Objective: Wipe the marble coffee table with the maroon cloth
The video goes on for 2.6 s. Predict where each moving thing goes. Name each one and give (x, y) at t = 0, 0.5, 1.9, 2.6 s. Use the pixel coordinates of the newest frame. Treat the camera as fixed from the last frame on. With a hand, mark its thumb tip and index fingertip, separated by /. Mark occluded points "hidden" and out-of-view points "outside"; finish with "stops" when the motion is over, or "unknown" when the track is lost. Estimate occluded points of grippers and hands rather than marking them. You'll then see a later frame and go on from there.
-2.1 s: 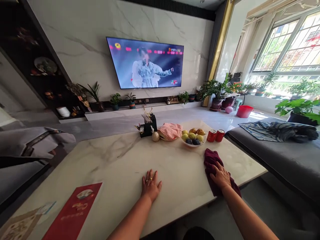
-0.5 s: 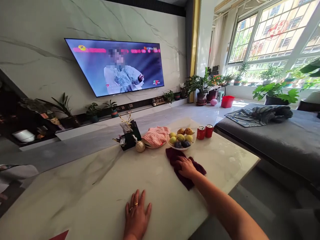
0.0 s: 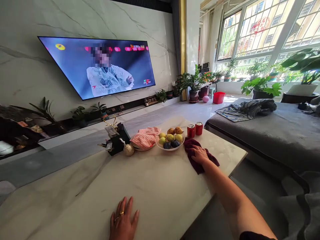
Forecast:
maroon cloth: (198, 154) (217, 146) (193, 194) (223, 146)
right hand: (193, 157)/(189, 149) (210, 144)/(211, 141) (195, 206)/(186, 188) (216, 144)/(216, 142)

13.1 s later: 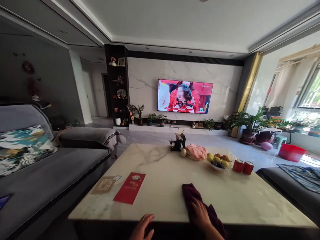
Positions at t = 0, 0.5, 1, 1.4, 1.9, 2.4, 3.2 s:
left hand: (154, 232)/(156, 219) outside (104, 231)/(106, 230) (113, 215)/(115, 214) (128, 194)/(129, 194) (140, 195)/(139, 193) (134, 224)/(131, 223)
right hand: (192, 219)/(185, 205) (192, 234)/(186, 211) (193, 226)/(187, 208) (194, 224)/(188, 207) (194, 224)/(188, 206) (194, 224)/(188, 207) (191, 226)/(183, 206)

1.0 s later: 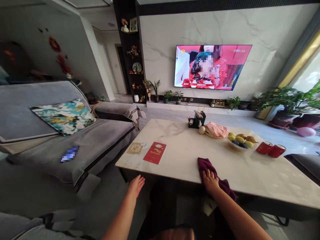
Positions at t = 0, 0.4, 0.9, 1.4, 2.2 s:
left hand: (141, 175)/(141, 175) (145, 167)/(146, 167) (155, 155)/(155, 156) (164, 157)/(162, 156) (160, 175)/(158, 174)

